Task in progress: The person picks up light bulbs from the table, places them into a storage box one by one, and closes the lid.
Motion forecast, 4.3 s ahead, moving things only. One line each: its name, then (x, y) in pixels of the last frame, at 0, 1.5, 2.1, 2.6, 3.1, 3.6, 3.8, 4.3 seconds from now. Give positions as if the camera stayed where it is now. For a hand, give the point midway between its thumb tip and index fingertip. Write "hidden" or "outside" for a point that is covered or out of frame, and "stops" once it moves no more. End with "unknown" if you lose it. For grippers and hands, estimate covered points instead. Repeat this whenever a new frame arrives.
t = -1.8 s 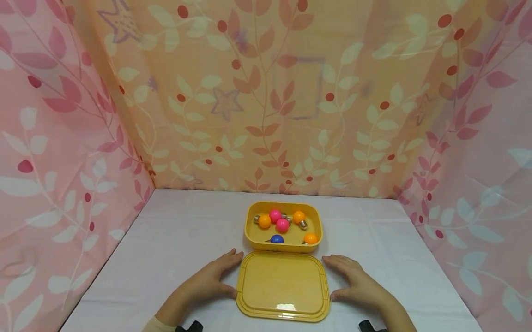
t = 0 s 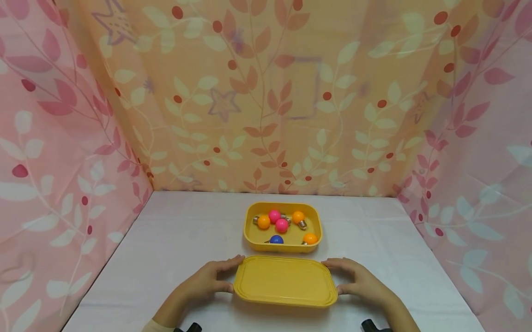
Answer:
yellow plastic box lid: (285, 281) (286, 265) (284, 250) stops
left hand: (239, 274) (238, 265) (237, 262) (234, 255) (235, 255) (236, 260) stops
right hand: (328, 278) (331, 267) (331, 266) (329, 264) (330, 257) (330, 263) stops

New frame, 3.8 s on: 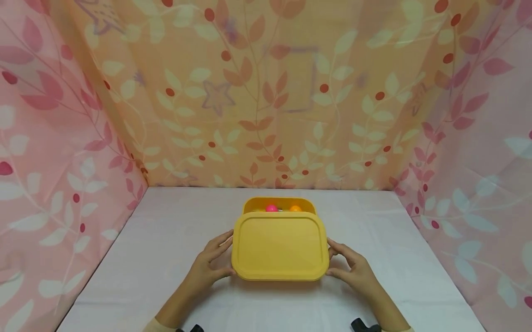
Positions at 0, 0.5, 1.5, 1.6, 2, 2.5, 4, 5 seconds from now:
yellow plastic box lid: (280, 245) (280, 246) (279, 223) stops
left hand: (232, 258) (233, 256) (236, 231) (236, 229) (238, 224) (241, 220) (242, 223) (240, 235)
right hand: (328, 259) (329, 257) (324, 232) (324, 230) (320, 225) (319, 222) (316, 226) (320, 238)

